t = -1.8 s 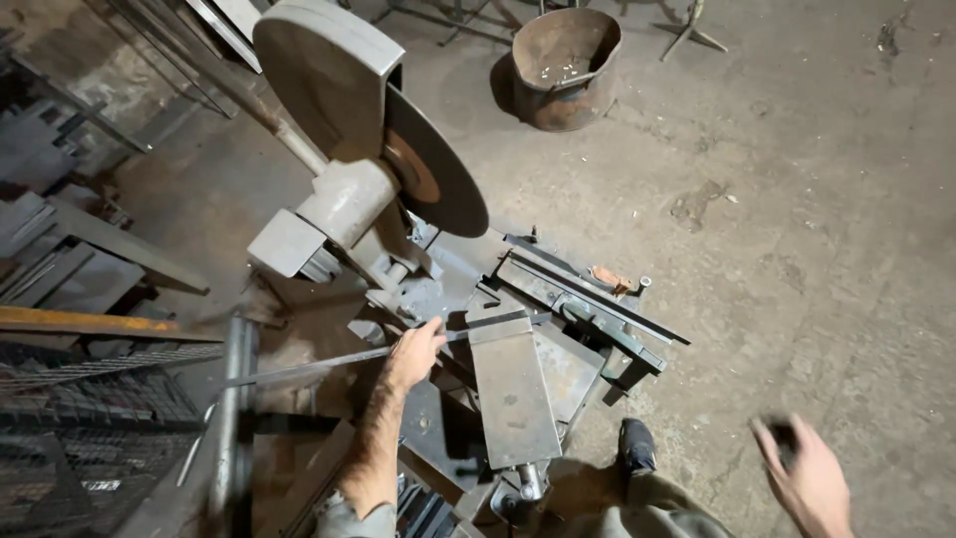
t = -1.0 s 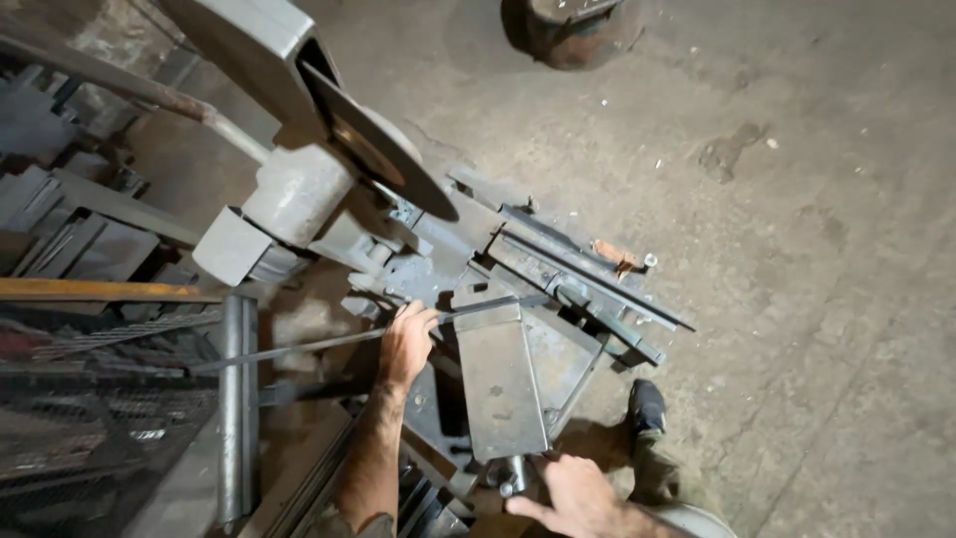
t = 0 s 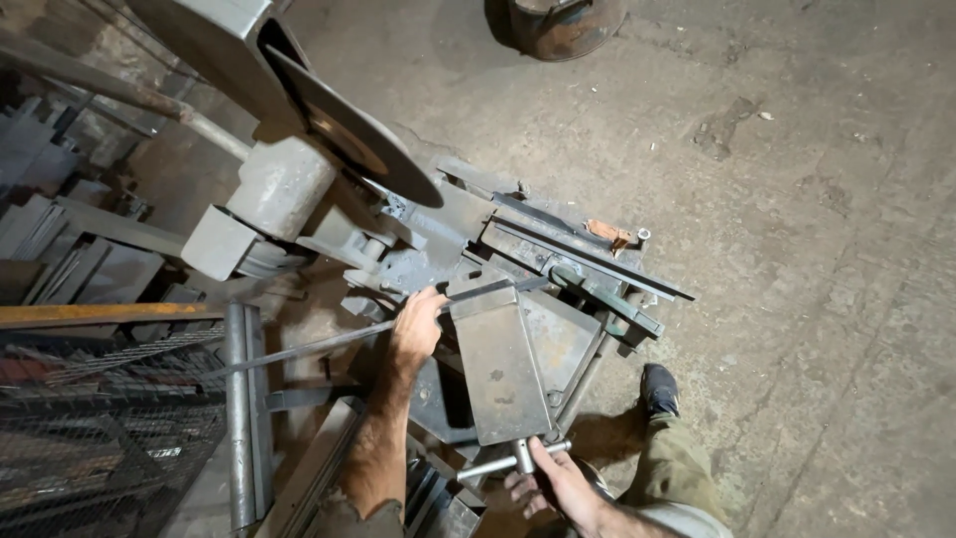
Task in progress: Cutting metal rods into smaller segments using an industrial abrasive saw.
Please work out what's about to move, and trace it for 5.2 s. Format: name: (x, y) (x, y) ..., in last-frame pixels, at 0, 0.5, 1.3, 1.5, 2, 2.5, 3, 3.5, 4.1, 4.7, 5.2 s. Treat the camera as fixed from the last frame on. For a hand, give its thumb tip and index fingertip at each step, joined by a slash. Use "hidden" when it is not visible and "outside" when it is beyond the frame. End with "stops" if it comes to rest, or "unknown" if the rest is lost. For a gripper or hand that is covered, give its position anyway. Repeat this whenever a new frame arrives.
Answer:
long thin metal rod: (376, 327) (381, 326) (382, 328) (382, 329) (384, 325) (386, 321) (385, 319) (384, 329) (387, 333) (404, 314) (404, 314)
steel vise T-handle: (521, 459) (530, 470) (530, 468) (527, 459) (525, 462) (521, 459) (536, 467) hidden hidden (540, 411) (534, 447)
left hand: (435, 312)/(453, 297) (436, 312)/(451, 298) (440, 313)/(452, 302) (439, 313)/(453, 300) (438, 308)/(447, 297) (426, 312)/(438, 295) (432, 313)/(439, 306) (421, 328)/(431, 311) (422, 328)/(433, 311) (585, 402)/(589, 397) (662, 399)/(643, 401)
right hand: (536, 437)/(516, 466) (514, 473)/(532, 446) (512, 475)/(535, 465) (522, 453)/(520, 468) (557, 440)/(526, 456) (549, 439)/(534, 440) (563, 457)/(569, 451) (561, 464)/(564, 467) (553, 463)/(554, 461) unknown

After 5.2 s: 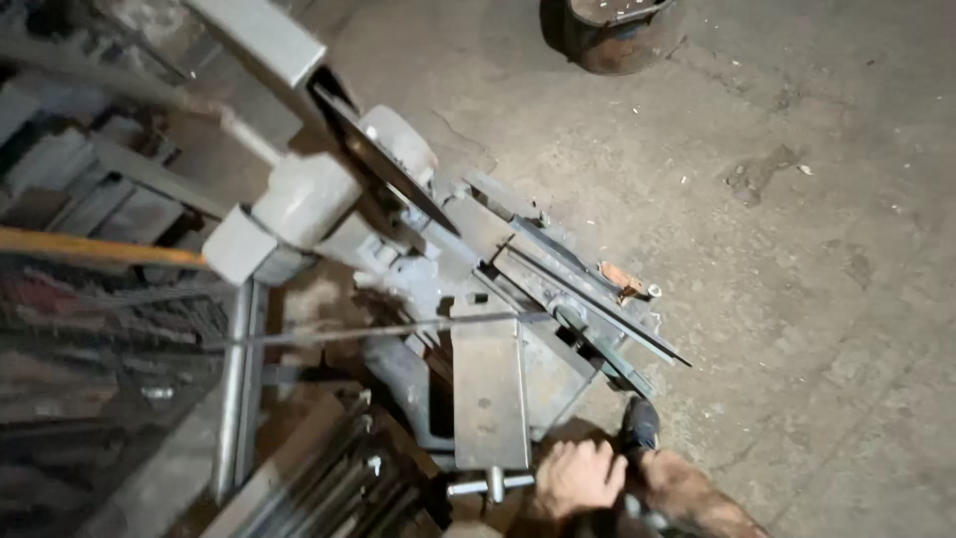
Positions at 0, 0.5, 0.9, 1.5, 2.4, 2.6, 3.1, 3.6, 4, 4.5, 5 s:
abrasive saw head with lever: (344, 138) (344, 138) (344, 138) (344, 138) (344, 138) (344, 138) (344, 138) (411, 166) (481, 195) (521, 228) (500, 240)
steel vise T-handle: (494, 484) (497, 478) (494, 482) (499, 483) (487, 488) (509, 488) (533, 459) stops
short dark metal bar: (600, 306) (600, 306) (600, 306) (600, 306) (600, 306) (600, 306) (604, 282) (616, 280) (636, 273) (654, 270) (664, 283)
left hand: (623, 464)/(605, 461) (431, 488)/(415, 487) (398, 454)/(428, 465) (395, 470)/(429, 474) (392, 474)/(429, 488) (408, 476)/(425, 473) (215, 361)/(191, 326) unknown
right hand: (609, 505)/(611, 503) (551, 499)/(576, 491) (552, 479)/(571, 478) (545, 484)/(558, 481) (491, 507)/(479, 488) (491, 495)/(476, 469) (643, 337)/(646, 284) (666, 302)/(674, 312) (681, 286)/(681, 296) (727, 275)/(696, 266) (706, 277)/(696, 283)

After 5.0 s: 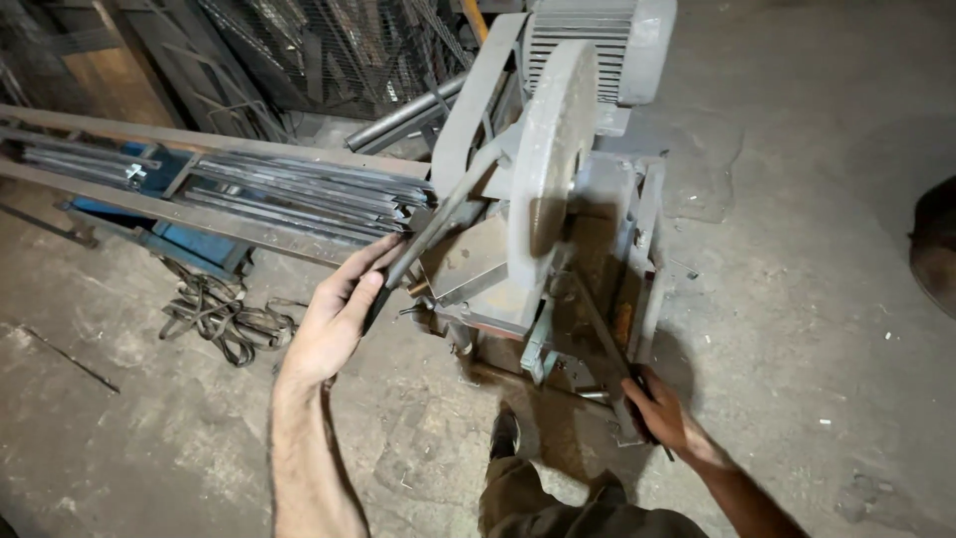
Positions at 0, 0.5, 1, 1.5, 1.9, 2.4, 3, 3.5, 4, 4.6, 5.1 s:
abrasive saw head with lever: (545, 161) (544, 159) (543, 154) (546, 157) (543, 156) (543, 155) (550, 147) (550, 146) (554, 140) stops
short dark metal bar: (617, 359) (611, 336) (605, 315) (601, 311) (601, 304) (600, 299) (608, 289) stops
left hand: (382, 272)/(393, 240) (378, 277)/(384, 254) (411, 266)/(393, 263) (433, 266)/(396, 260) (433, 275)/(387, 268) (436, 282)/(385, 273) (424, 274)/(377, 287) (431, 269)/(379, 288) (442, 264)/(388, 291) (450, 266)/(397, 278) (451, 254)/(398, 271)
right hand: (630, 380)/(625, 381) (620, 358)/(627, 332) (616, 345)/(620, 312) (614, 344)/(621, 312) (612, 344)/(623, 302) (618, 340)/(624, 294) (624, 329)/(626, 287) (626, 330)/(628, 284) (622, 335)/(629, 283) stops

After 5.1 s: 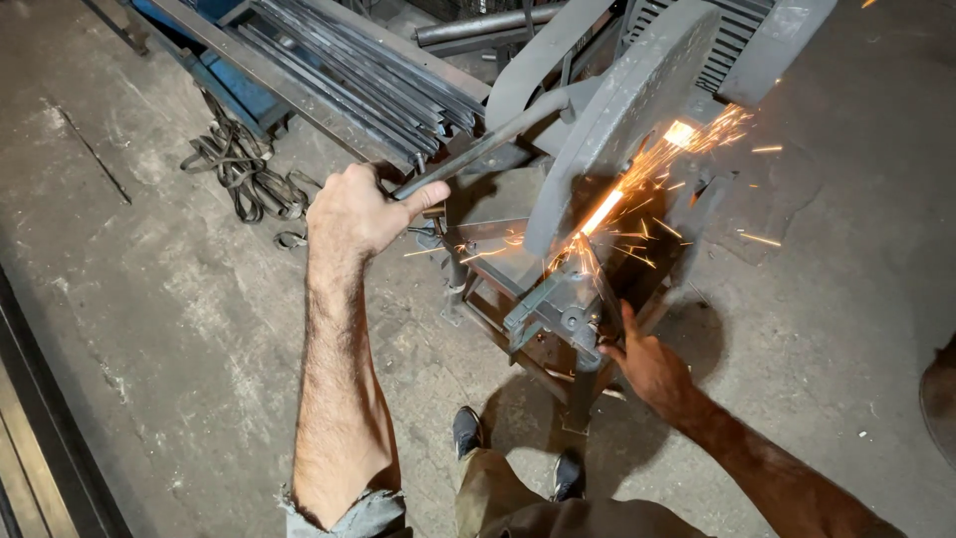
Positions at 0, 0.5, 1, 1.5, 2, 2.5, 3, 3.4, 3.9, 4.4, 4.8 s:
left hand: (451, 195)/(396, 192) (447, 192)/(386, 191) (445, 196)/(385, 193) (446, 193)/(383, 199) (447, 192)/(381, 210) (448, 189)/(388, 195) (446, 188)/(382, 200) (446, 190)/(383, 195) (447, 190)/(389, 197) stops

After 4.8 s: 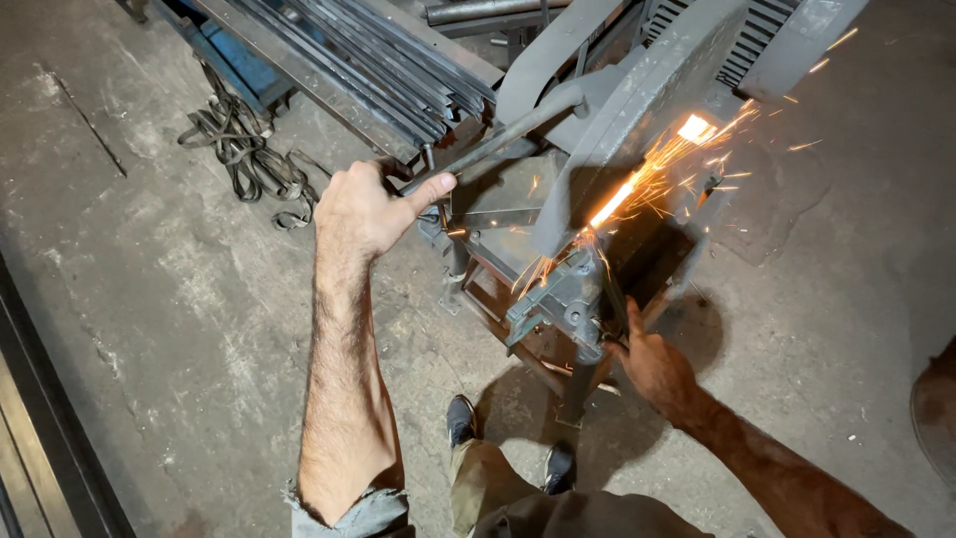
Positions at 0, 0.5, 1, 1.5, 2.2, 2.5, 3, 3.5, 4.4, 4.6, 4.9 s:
left hand: (454, 185)/(395, 193) (454, 188)/(393, 199) (453, 189)/(395, 194) (454, 192)/(398, 196) (451, 193)/(395, 201) (451, 194)/(395, 200) (451, 194)/(396, 197) (452, 195)/(394, 204) (447, 195)/(391, 210) (448, 195)/(387, 218) (450, 191)/(391, 210)

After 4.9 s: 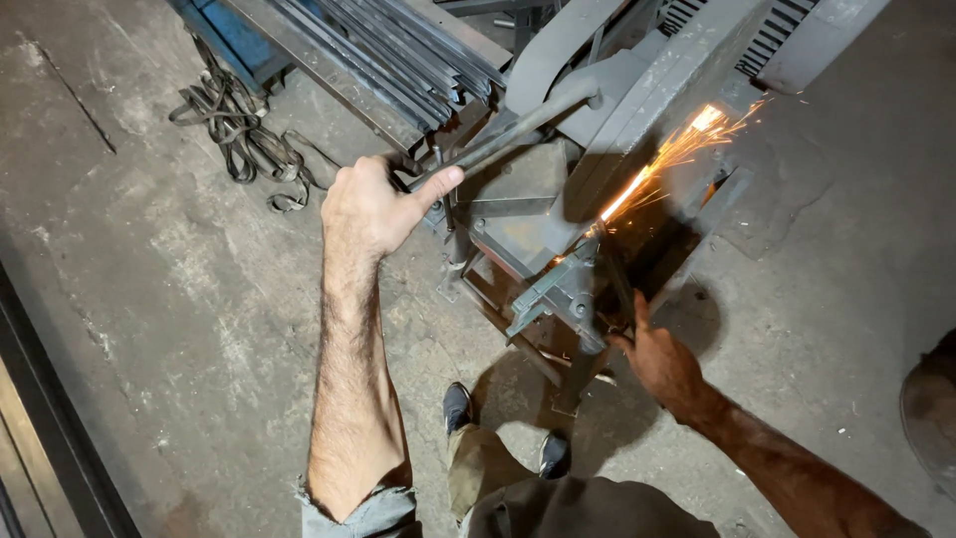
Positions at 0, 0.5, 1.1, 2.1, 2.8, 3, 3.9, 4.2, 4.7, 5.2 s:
left hand: (463, 178)/(400, 195) (461, 178)/(397, 202) (461, 176)/(395, 202) (459, 175)/(394, 204) (460, 176)/(396, 208) (459, 175)/(394, 205) (457, 168)/(401, 206) (453, 168)/(392, 216) (454, 171)/(397, 208) (452, 173)/(398, 209)

